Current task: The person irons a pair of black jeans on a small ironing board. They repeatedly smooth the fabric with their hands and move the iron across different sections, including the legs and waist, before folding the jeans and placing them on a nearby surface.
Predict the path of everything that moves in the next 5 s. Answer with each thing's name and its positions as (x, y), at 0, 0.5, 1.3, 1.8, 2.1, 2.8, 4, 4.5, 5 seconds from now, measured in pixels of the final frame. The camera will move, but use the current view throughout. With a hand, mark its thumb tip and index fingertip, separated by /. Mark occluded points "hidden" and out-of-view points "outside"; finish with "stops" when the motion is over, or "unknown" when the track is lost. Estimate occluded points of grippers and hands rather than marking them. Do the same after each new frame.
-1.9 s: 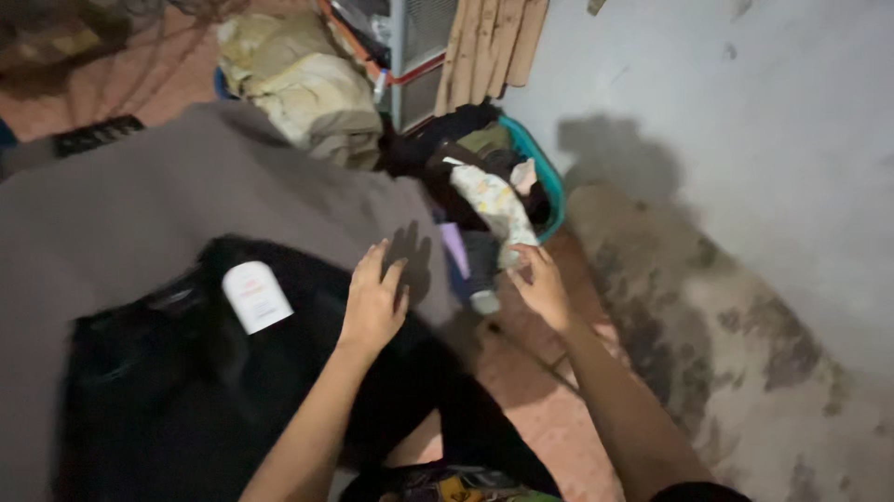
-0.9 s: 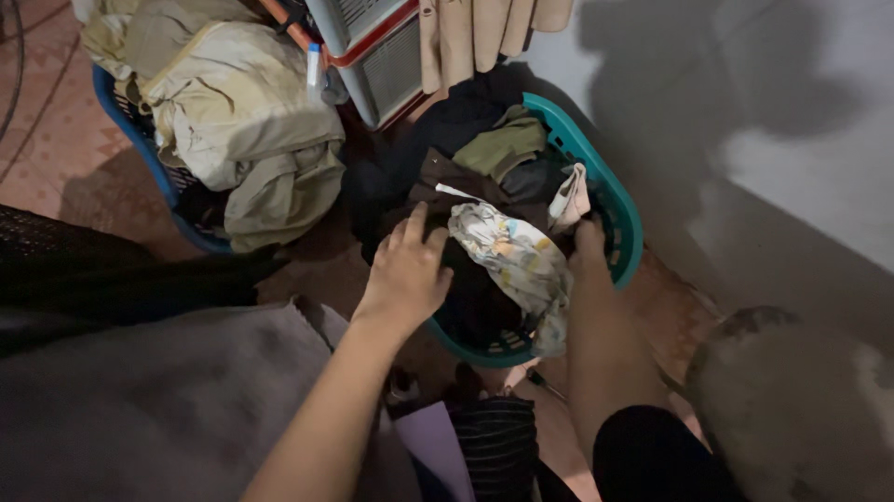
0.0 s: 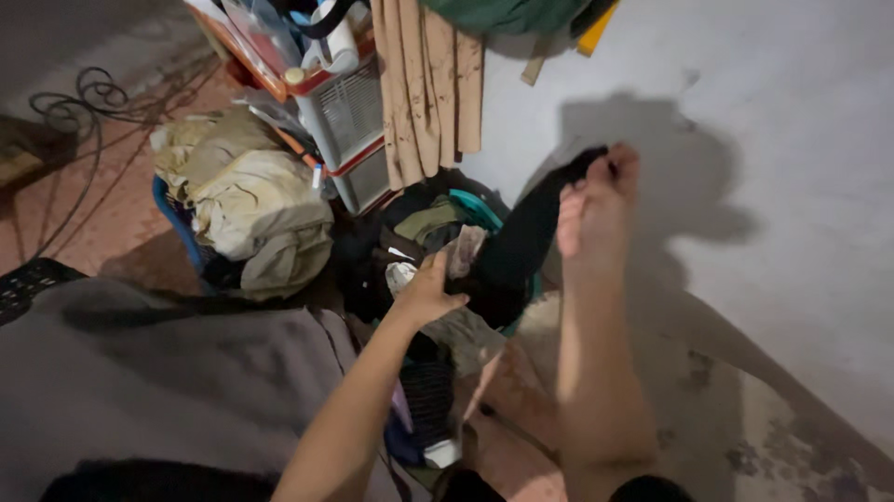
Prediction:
black jeans with white tag: (520, 244) (834, 298) outside (764, 374) (733, 362) (685, 371) (688, 383) (673, 372) (646, 333)
left hand: (465, 301)/(448, 244) (560, 310)/(550, 266) outside (653, 283)/(637, 227) (604, 280)/(575, 247) (539, 305)/(516, 277) (694, 430)/(723, 394) (717, 386)/(738, 350) (754, 450)/(789, 416)
right hand: (591, 156)/(605, 156) outside outside outside outside outside outside outside outside

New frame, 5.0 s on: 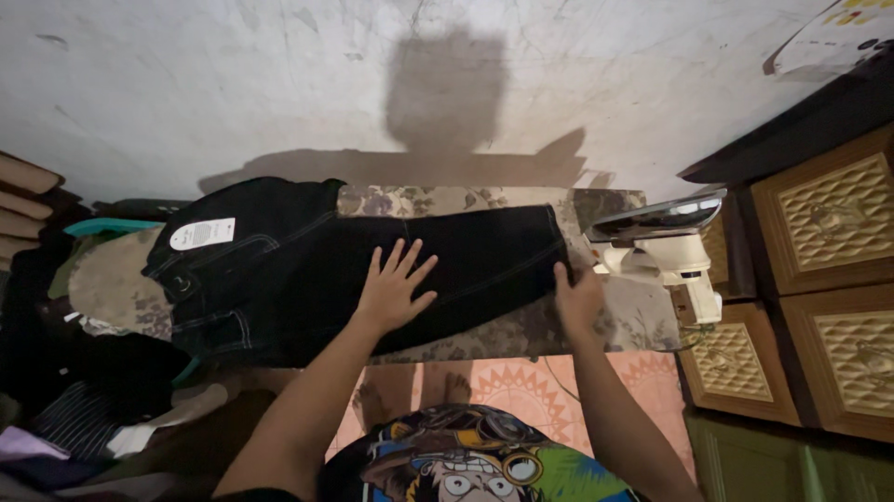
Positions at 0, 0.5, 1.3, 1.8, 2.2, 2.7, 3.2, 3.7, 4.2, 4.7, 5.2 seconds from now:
black jeans with white tag: (349, 272) (361, 279) (361, 279) (361, 279) (361, 279) (361, 279) (361, 279) (357, 278) (367, 278) (358, 260) (339, 260)
cream clothes iron: (661, 240) (661, 240) (484, 286) (512, 280) (532, 238) (466, 269) (361, 255) (306, 271) (282, 274) (350, 303) (305, 313)
left hand: (433, 295)/(434, 257) (450, 332)/(459, 298) (344, 306)/(325, 277) (344, 309)/(326, 280) (346, 308)/(327, 279) (343, 312)/(322, 283) (215, 297)/(182, 300) (212, 276)/(195, 282) (239, 299)/(218, 303) (238, 305)/(222, 307) (226, 314)/(208, 322)
right hand: (558, 266)/(577, 269) (611, 285)/(642, 287) (476, 281)/(502, 265) (508, 280)/(524, 258) (523, 234)/(547, 225) (458, 264)/(484, 241) (346, 255)/(378, 237) (294, 267)/(327, 247) (269, 270)/(304, 247) (344, 307)/(370, 277) (308, 313)/(338, 285)

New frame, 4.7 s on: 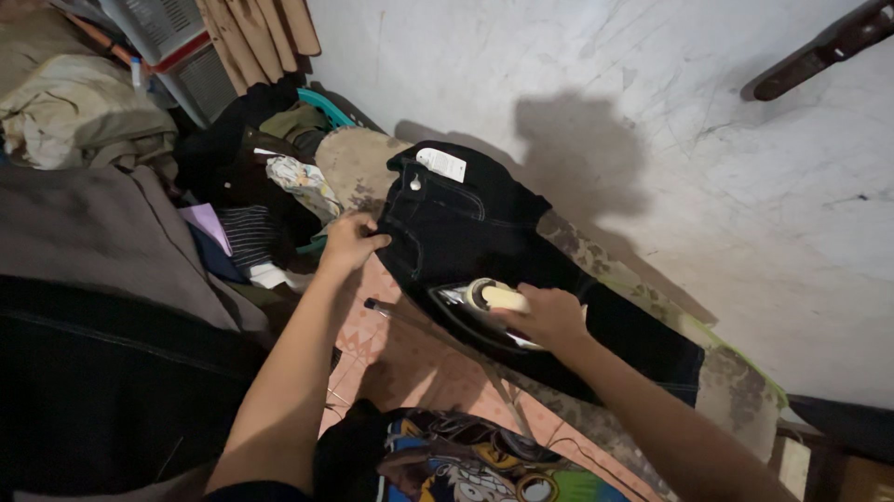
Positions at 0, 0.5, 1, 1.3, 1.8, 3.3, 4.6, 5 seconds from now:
black jeans with white tag: (503, 272) (500, 266) (499, 261) (490, 258) (490, 258) (488, 265) (497, 277) (497, 277)
cream clothes iron: (496, 311) (455, 293) (500, 326) (424, 286) (441, 290) (528, 249) (603, 312) (647, 382)
left hand: (387, 240)/(373, 233) (377, 242)/(357, 238) (391, 276)/(382, 280) (363, 260)/(358, 259) (348, 250)/(339, 245) (391, 215)/(380, 200) (487, 297)/(492, 262) (480, 304)/(484, 270)
right hand: (488, 310)/(518, 299) (457, 294)/(488, 286) (500, 321)/(523, 320) (421, 280)/(451, 276) (437, 285)/(466, 280) (519, 235)/(541, 236) (596, 324)/(604, 299) (626, 383)/(647, 368)

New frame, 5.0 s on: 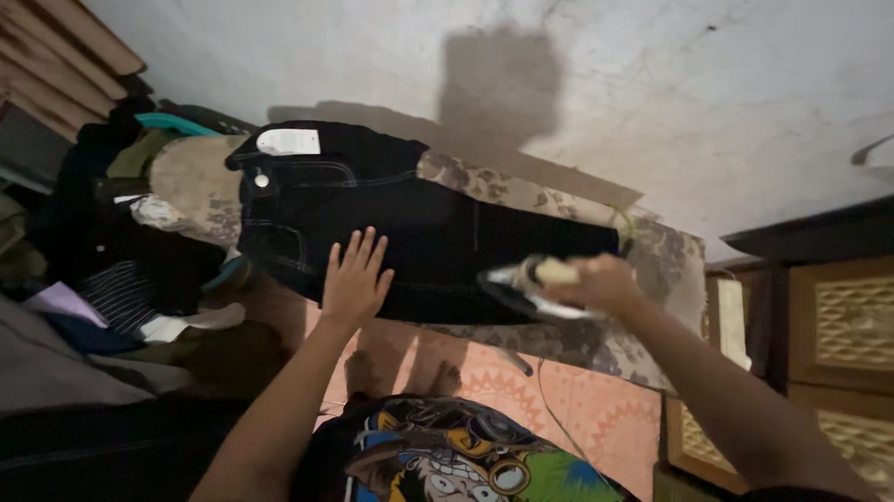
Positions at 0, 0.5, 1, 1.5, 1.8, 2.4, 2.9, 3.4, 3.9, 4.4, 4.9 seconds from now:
black jeans with white tag: (405, 240) (405, 240) (405, 240) (381, 240) (328, 239) (322, 215) (385, 239) (392, 249) (399, 207) (400, 209) (382, 212)
cream clothes iron: (548, 289) (652, 266) (707, 267) stops
left hand: (390, 271)/(382, 237) (440, 326)/(452, 292) (445, 317)/(454, 303) (426, 278)/(422, 282) (333, 311)/(332, 314) (304, 306)/(300, 288) (343, 215)/(340, 176) (277, 168)/(264, 143) (338, 98)/(315, 47) (372, 262)/(401, 233) (358, 271)/(357, 242)
right hand: (548, 294)/(568, 272) (662, 233)/(679, 251) (693, 294)/(700, 283) (584, 285)/(603, 279) (472, 215)/(475, 188) (461, 215)/(465, 192) (542, 277)/(555, 250) (581, 281)/(576, 272) (583, 273)/(609, 259) (573, 315)/(586, 294) (666, 295)/(694, 292)

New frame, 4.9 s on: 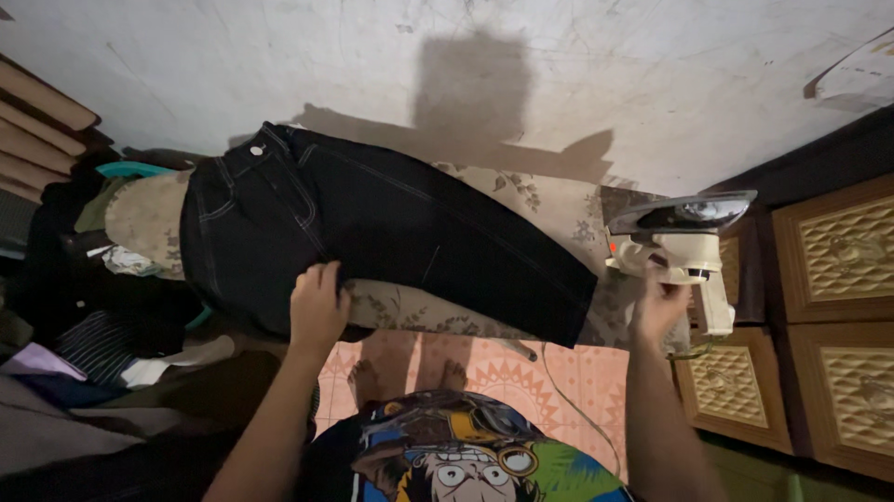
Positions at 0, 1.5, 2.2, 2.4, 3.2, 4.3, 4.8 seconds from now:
black jeans with white tag: (370, 226) (370, 226) (370, 226) (370, 226) (370, 226) (365, 244) (368, 231)
cream clothes iron: (677, 237) (507, 274) (552, 253) (542, 282) (327, 224) (325, 183) (416, 167)
left hand: (342, 290)/(336, 262) (420, 294)/(413, 256) (425, 298)/(428, 268) (403, 290)/(400, 258) (302, 265)/(287, 257) (263, 205)/(258, 218) (260, 203)/(256, 215)
right hand: (648, 267)/(674, 259) (505, 271)/(527, 254) (552, 240)/(579, 237) (540, 278)/(558, 261) (320, 218)/(353, 208) (325, 177)/(361, 168) (408, 150)/(430, 142)

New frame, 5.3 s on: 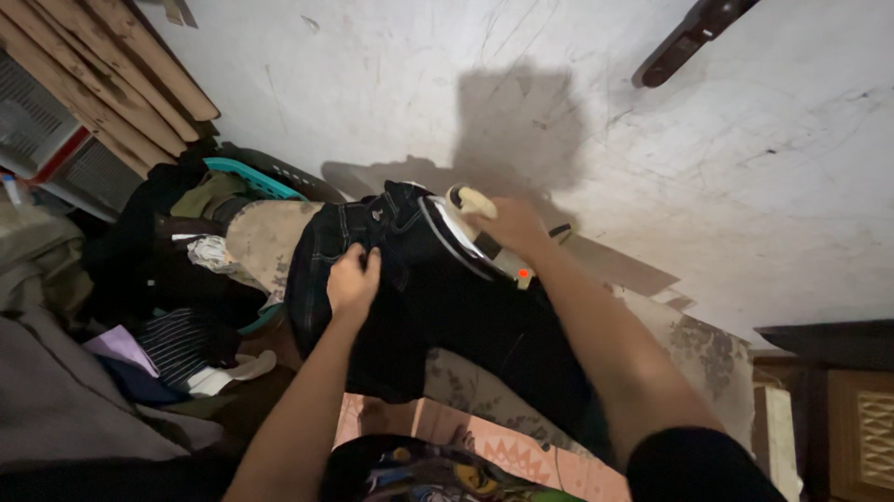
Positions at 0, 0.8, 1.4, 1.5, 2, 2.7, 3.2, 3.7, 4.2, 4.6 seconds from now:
black jeans with white tag: (447, 293) (439, 281) (442, 281) (442, 281) (442, 281) (442, 281) (442, 281) (444, 286) (481, 323) (477, 328)
cream clothes iron: (472, 230) (448, 319) (577, 311) (596, 328) (530, 258) (579, 383) (564, 332) (629, 365) (732, 349) (737, 373)
left hand: (376, 249)/(365, 260) (366, 249)/(359, 249) (477, 336)/(468, 297) (476, 336)/(468, 298) (474, 325)/(460, 288) (467, 320)/(456, 287) (459, 330)/(457, 299) (416, 332)/(421, 310) (519, 325)/(513, 310) (428, 270)/(385, 240)
right hand: (466, 223)/(480, 220) (440, 317)/(467, 310) (577, 298)/(598, 308) (590, 318)/(604, 320) (525, 251)/(538, 240) (574, 387)/(592, 375) (556, 329)/(572, 327) (630, 355)/(644, 358) (715, 375)/(731, 366) (669, 399)/(690, 394)

